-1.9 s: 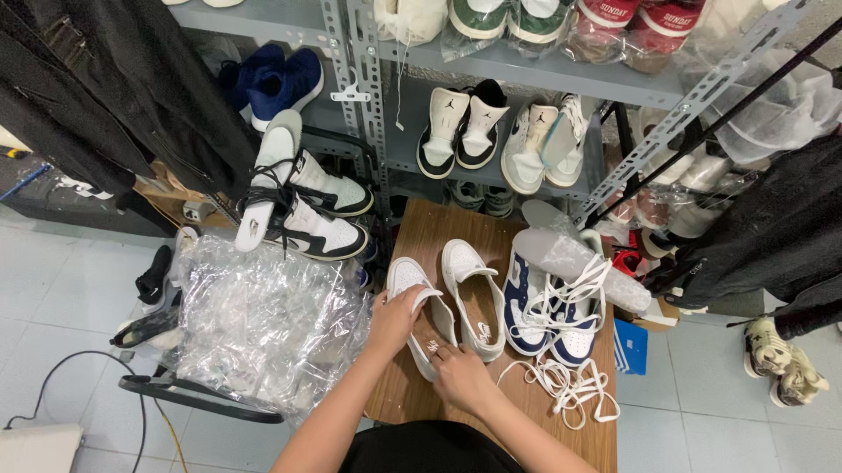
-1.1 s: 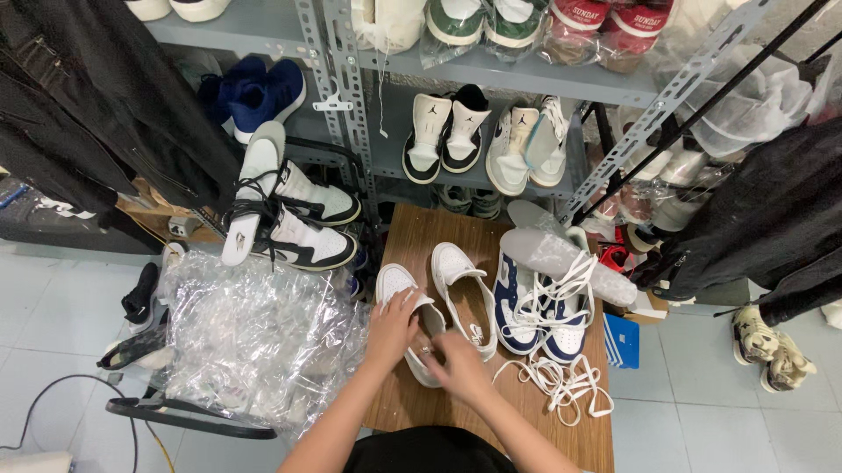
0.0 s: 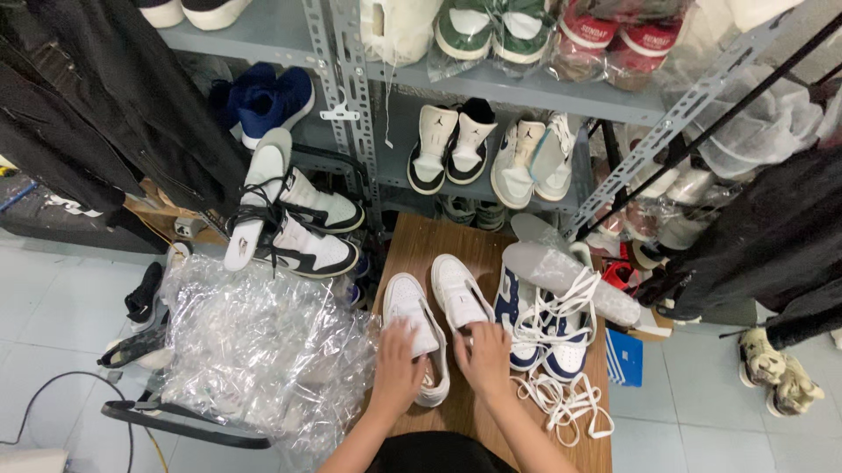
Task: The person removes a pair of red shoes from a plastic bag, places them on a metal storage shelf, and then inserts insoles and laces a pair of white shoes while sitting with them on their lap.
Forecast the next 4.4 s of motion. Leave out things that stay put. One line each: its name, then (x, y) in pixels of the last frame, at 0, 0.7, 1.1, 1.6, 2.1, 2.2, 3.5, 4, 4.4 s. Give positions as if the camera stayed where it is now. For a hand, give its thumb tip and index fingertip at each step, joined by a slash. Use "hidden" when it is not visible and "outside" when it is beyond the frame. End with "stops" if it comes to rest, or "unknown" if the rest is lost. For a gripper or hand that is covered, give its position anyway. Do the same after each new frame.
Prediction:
white sneaker: (416, 335) (417, 336) (430, 359) (461, 320) stops
white sneaker: (463, 305) (461, 304) (430, 301) (419, 329) stops
clear plastic bag: (279, 352) (279, 352) (279, 352) (279, 352) (280, 353) (283, 353) (286, 378) (284, 366) (307, 363)
left hand: (424, 356)/(414, 325) (398, 353)/(391, 325) (371, 339)/(357, 309) (416, 364)/(392, 334) (376, 385)/(355, 339) (371, 366)/(363, 342) (281, 341)/(239, 323) (240, 348)/(248, 326) (274, 332)/(314, 308)
right hand: (454, 338)/(465, 328) (442, 347)/(450, 324) (467, 333)/(459, 328) (442, 293)/(430, 290) (475, 338)/(480, 317) (472, 354)/(476, 334) (373, 354)/(349, 337) (423, 295)/(401, 285) (403, 296)/(375, 288)

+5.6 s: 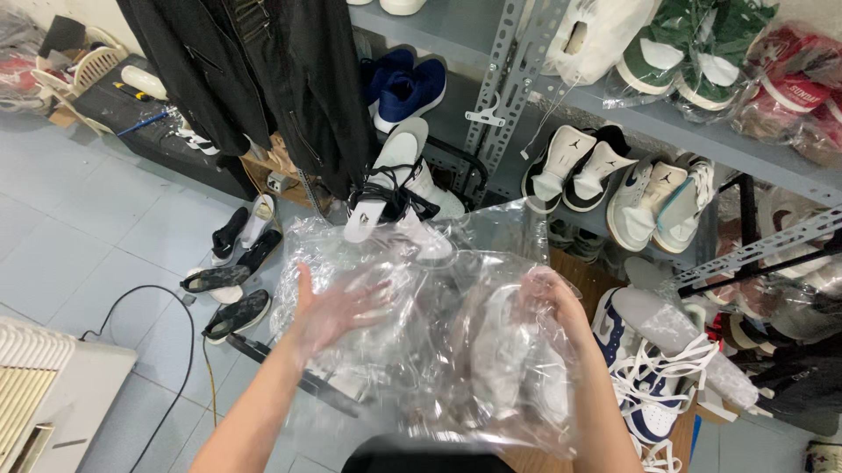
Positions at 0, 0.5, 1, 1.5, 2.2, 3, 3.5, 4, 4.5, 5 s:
white sneaker: (550, 361) (550, 361) (550, 361) (550, 361) (560, 363) (575, 368) stops
clear plastic bag: (441, 328) (373, 310) (372, 320) (378, 320) (424, 331) stops
white shoelace: (638, 461) (638, 461) (638, 461) (638, 461) (638, 461) (616, 448) (553, 346) (397, 345) (443, 308) (502, 306)
white shoelace: (658, 472) (658, 472) (658, 472) (658, 472) (658, 472) (639, 464) (710, 458) outside outside outside
left hand: (302, 264)/(371, 261) (297, 279)/(282, 249) (393, 334)/(360, 281) (407, 332)/(388, 286) (515, 405)/(487, 349) (624, 435)/(623, 425) (490, 276)/(494, 283) (281, 220)/(282, 236) (342, 191)/(356, 216) (444, 214)/(457, 225)
right hand: (545, 294)/(533, 281) (455, 317)/(456, 316) (426, 319)/(429, 317) (551, 403)/(572, 389) (534, 415)/(566, 398) (655, 455)/(646, 445) outside/(780, 470) outside (697, 469)/(694, 457) (698, 423)/(678, 416)

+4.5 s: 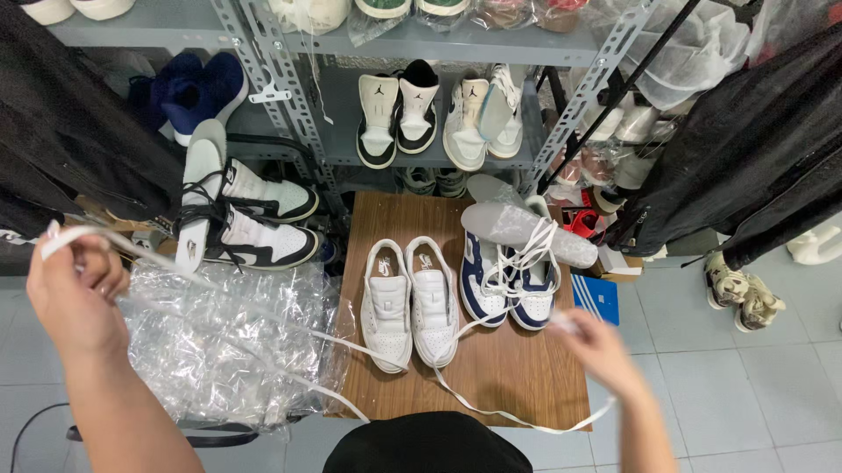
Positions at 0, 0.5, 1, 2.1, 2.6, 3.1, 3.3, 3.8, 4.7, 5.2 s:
white shoelace: (250, 309) (283, 285) (316, 308) (443, 288) (403, 312) (452, 330) (427, 332) (422, 371) (394, 343) (365, 345)
white shoelace: (526, 420) (493, 374) (495, 362) (508, 326) stops
left hand: (57, 241)/(99, 260) (173, 221)/(202, 224) (251, 276)/(265, 263) (354, 292)/(361, 303) (263, 297)/(242, 281) (448, 334)/(448, 343) (402, 330)/(395, 349) (405, 378)/(405, 391) (355, 323)/(351, 315) (440, 324)/(442, 315)
right hand: (556, 334)/(554, 325) (542, 296)/(530, 297) (520, 318)/(515, 324) (551, 313)/(542, 320) (579, 317)/(567, 325) (487, 317)/(485, 320) (495, 320)/(492, 316) (473, 321)/(472, 322) (455, 318)/(460, 312) (452, 313)/(455, 307)

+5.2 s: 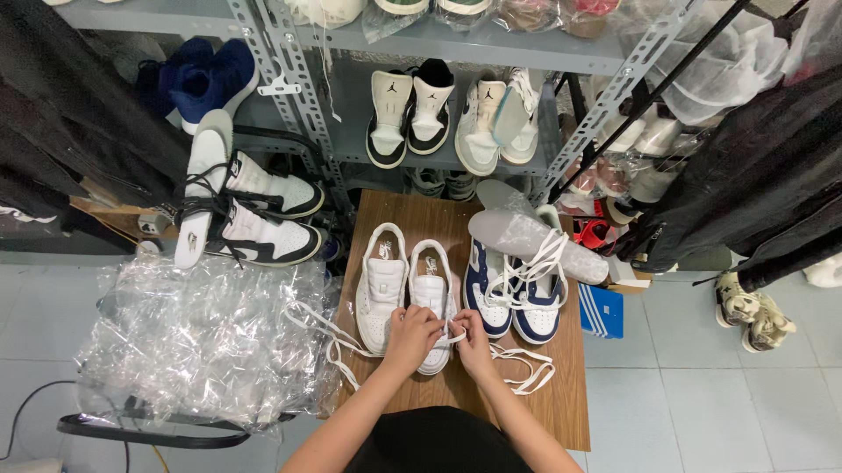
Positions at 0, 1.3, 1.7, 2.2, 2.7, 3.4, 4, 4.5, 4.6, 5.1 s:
white shoelace: (362, 352) (355, 349) (354, 349) (340, 338) stops
left hand: (440, 334)/(443, 326) (439, 327)/(436, 320) (439, 326)/(434, 319) (436, 305)/(420, 276) (430, 332)/(434, 314) (430, 343)/(432, 325) (434, 347)/(434, 329) (431, 341)/(429, 323) (430, 341)/(427, 322) (428, 340)/(402, 304)
right hand: (453, 323)/(456, 317) (451, 330)/(444, 309) (457, 336)/(442, 309) (447, 338)/(442, 319) (442, 289)/(437, 269) (439, 285)/(438, 273) (437, 279)/(436, 262) (437, 292)/(442, 272) (438, 290)/(444, 280) (468, 281)/(460, 265)

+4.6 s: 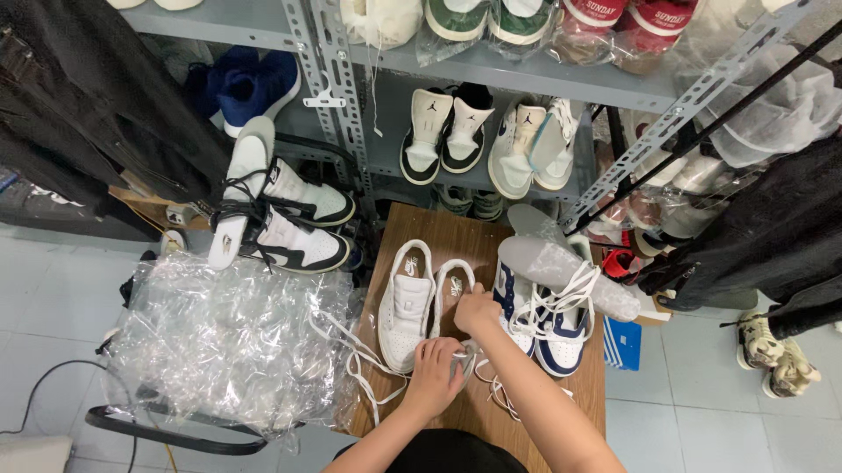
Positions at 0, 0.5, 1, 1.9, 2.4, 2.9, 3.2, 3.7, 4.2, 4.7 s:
left hand: (458, 368)/(457, 349) (455, 366)/(432, 327) (477, 344)/(449, 305) (466, 331)/(446, 303) (457, 336)/(451, 311) (464, 363)/(467, 350) (462, 358)/(465, 354) (465, 361)/(467, 353) (467, 354)/(465, 347) (467, 354)/(461, 349)
right hand: (465, 314)/(471, 303) (497, 308)/(489, 291) (481, 353)/(495, 318) (472, 346)/(479, 307) (486, 361)/(489, 343) (477, 361)/(477, 355) (471, 359)/(476, 355) stops

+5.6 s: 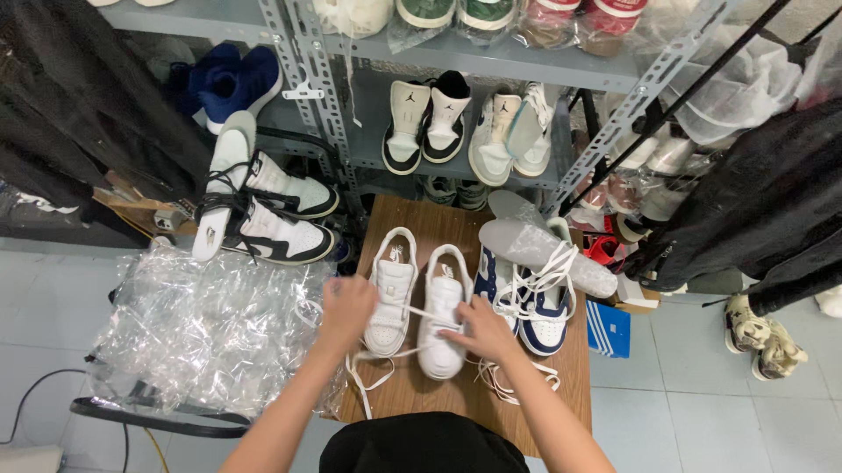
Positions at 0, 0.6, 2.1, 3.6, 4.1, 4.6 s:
white shoelace: (395, 315) (395, 347) (373, 318) (415, 339) (418, 333) (419, 331)
left hand: (372, 302)/(374, 294) (459, 364)/(427, 329) (254, 277)/(266, 286) (420, 332)/(422, 322) (423, 338)/(424, 328) (425, 334)/(424, 332)
right hand: (441, 338)/(463, 325) (458, 310)/(453, 319) (460, 353)/(471, 350) (449, 340)/(443, 331) (443, 339)/(441, 334) (439, 341)/(437, 333)

